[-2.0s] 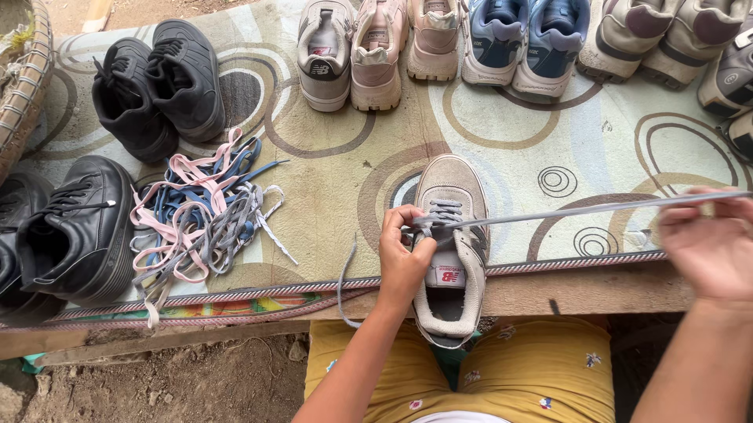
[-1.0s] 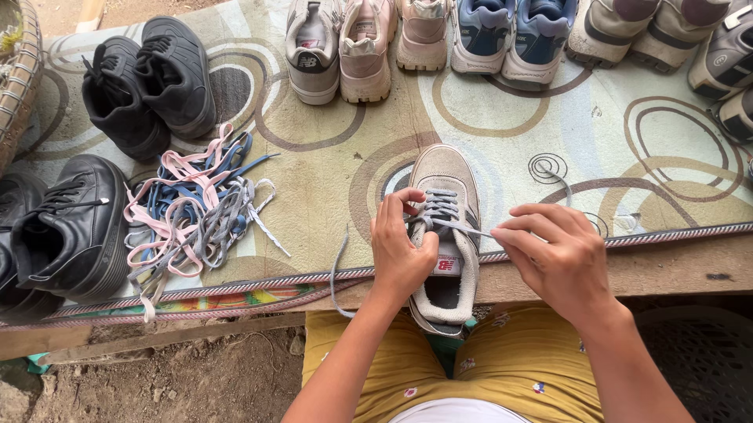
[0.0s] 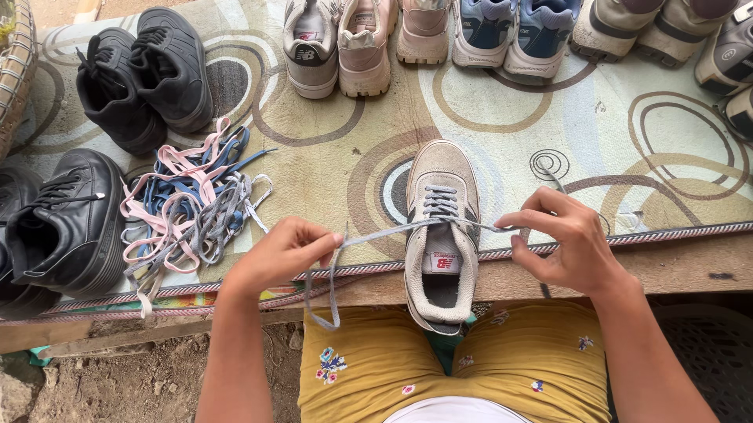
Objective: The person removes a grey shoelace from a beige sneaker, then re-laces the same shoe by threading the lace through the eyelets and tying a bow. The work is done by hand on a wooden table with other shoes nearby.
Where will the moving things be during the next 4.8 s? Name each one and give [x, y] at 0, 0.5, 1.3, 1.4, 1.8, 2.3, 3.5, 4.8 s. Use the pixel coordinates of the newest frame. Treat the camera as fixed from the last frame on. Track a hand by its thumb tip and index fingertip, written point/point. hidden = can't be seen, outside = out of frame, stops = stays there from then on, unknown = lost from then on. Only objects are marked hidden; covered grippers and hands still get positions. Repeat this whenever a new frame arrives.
grey shoelace: [439, 219] [458, 216] [465, 201] [447, 190] [435, 212] [450, 207] [424, 221] [439, 212]
left hand: [339, 242]/[324, 267] [460, 219]/[471, 203] [459, 187]/[455, 206] [415, 163]/[419, 180] [410, 173]/[409, 162] [450, 241]/[446, 229] [211, 175]/[214, 184] [439, 235]/[426, 237]
right hand: [514, 237]/[498, 224] [473, 224]/[476, 214] [588, 206]/[583, 231] [645, 189]/[638, 219] [575, 189]/[568, 194] [465, 226]/[468, 220] [451, 247]/[493, 177] [455, 254]/[463, 202]

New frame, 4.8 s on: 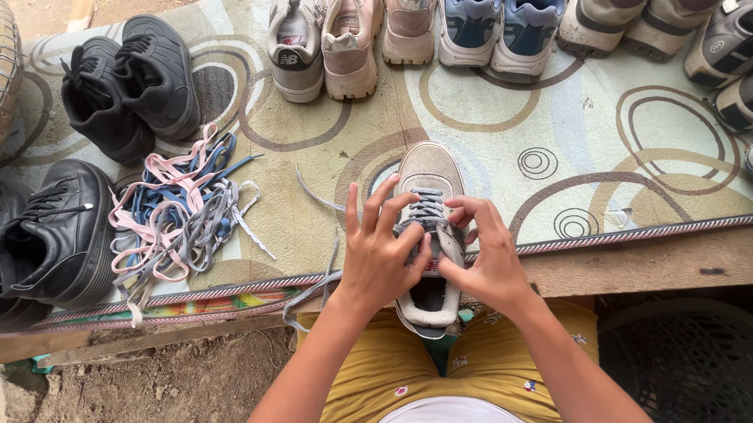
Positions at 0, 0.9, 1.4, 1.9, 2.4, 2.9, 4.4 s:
grey shoelace: [426, 215] [386, 244] [416, 226] [373, 221] [386, 196] [418, 203] [386, 201]
left hand: [426, 239]/[413, 240] [339, 248]/[319, 277] [334, 230]/[319, 259] [393, 240]/[393, 218] [294, 195]/[307, 225] [133, 177]/[149, 190] [394, 220]/[404, 202]
right hand: [443, 257]/[450, 205] [412, 230]/[407, 220] [531, 142]/[507, 161] [382, 210]/[378, 228] [425, 152]/[435, 184] [486, 96]/[476, 111] [407, 238]/[404, 221]

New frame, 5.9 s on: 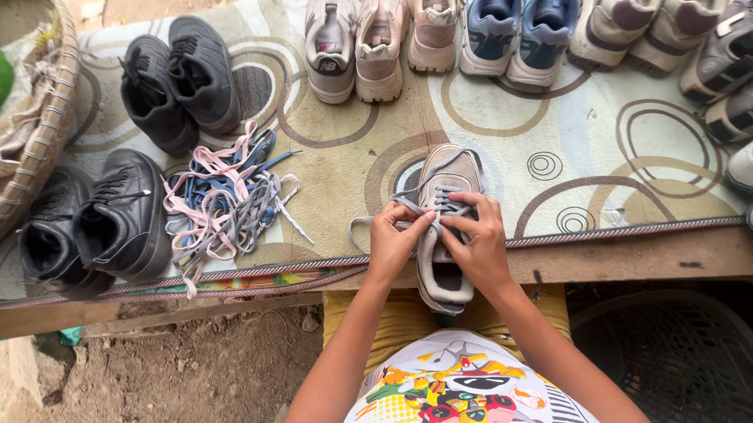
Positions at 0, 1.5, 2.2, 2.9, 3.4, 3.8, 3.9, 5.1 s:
beige New Balance sneaker: [448, 229] [444, 277] [442, 258] [445, 276] [440, 269] [443, 270] stops
grey shoelace: [435, 202] [451, 246] [465, 247] [448, 247] [456, 245] [458, 235] [461, 232] [435, 263]
left hand: [432, 216]/[427, 220] [427, 257]/[417, 243] [450, 216]/[431, 208] [442, 268]/[421, 223] [421, 264]/[400, 213] [425, 267]/[408, 219] [431, 268]/[419, 229] [415, 316]/[434, 291]
right hand: [443, 230]/[442, 219] [580, 243]/[580, 249] [562, 246]/[559, 251] [488, 265]/[489, 257] [610, 259]/[616, 278] [704, 250]/[718, 273] [624, 243]/[617, 242] [445, 270]/[445, 259]

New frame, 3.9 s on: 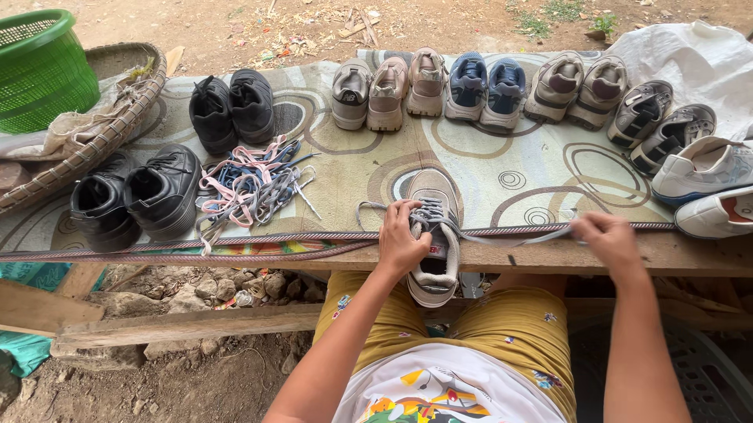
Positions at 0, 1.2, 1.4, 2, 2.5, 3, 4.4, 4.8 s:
grey shoelace: [448, 224] [427, 215] [422, 220] [426, 217] stops
left hand: [423, 237]/[415, 205] [410, 248]/[425, 237] [412, 218]/[412, 215] [422, 203]/[413, 202] [412, 222]/[417, 209] [418, 211]/[413, 209] [421, 218]/[416, 213] [416, 214]/[416, 198]
right hand: [576, 224]/[572, 226] [435, 228]/[435, 219] [433, 227]/[432, 224] [431, 225]/[434, 222] [431, 226]/[436, 220] [428, 220]/[436, 219] [432, 238]/[436, 229] [432, 233]/[437, 226]

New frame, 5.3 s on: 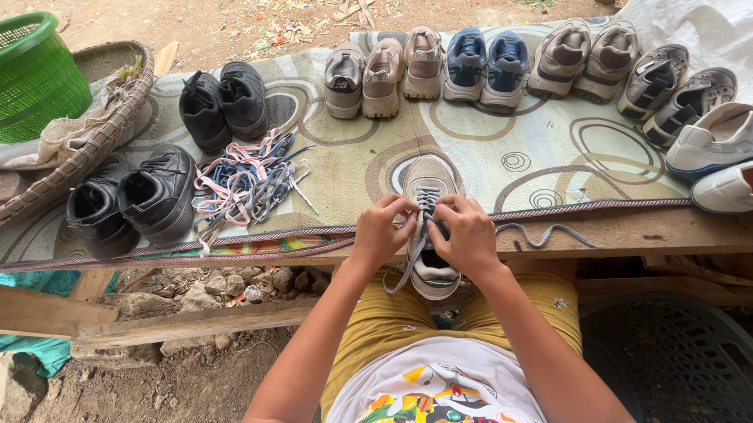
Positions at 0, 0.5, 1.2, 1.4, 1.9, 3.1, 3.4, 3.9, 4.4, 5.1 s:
grey shoelace: [425, 209] [427, 209] [439, 215] [436, 212] [444, 205] [441, 208] [445, 205] [438, 204] [438, 209] [483, 204]
left hand: [415, 215]/[416, 210] [422, 227]/[412, 209] [420, 225]/[414, 193] [417, 220]/[415, 189] [428, 241]/[404, 229] [421, 211]/[411, 207] [417, 207]/[409, 214] [413, 212]/[411, 219] [376, 230]/[363, 234] [452, 206]/[448, 208]
right hand: [431, 224]/[437, 219] [436, 224]/[437, 226] [449, 235]/[463, 236] [442, 226]/[454, 209] [504, 196]/[495, 211] [522, 199]/[520, 218] [521, 194]/[518, 210] [519, 190]/[510, 203] [552, 251]/[566, 270] [567, 198]/[570, 222]

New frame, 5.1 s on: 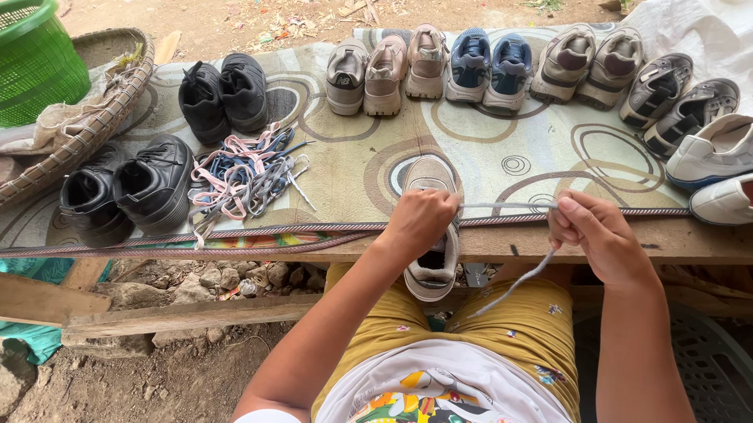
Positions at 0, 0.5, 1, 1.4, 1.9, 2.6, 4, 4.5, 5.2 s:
grey shoelace: [482, 206] [515, 189] [481, 181] [468, 153] [437, 183] [442, 197] [439, 199] [442, 201] [418, 211]
left hand: [452, 206]/[447, 208] [491, 184]/[492, 177] [469, 165]/[449, 173] [429, 127]/[425, 129] [432, 161]/[421, 124] [443, 230]/[438, 218] [441, 228]/[436, 219] [429, 227]/[424, 230] [227, 171]/[229, 170]
right hand: [568, 202]/[569, 226] [507, 195]/[522, 171] [519, 219]/[508, 221] [572, 234]/[552, 243] [603, 169]/[593, 165] [456, 203]/[459, 200] [447, 213]/[451, 210] [441, 221]/[450, 201] [442, 224]/[455, 195]

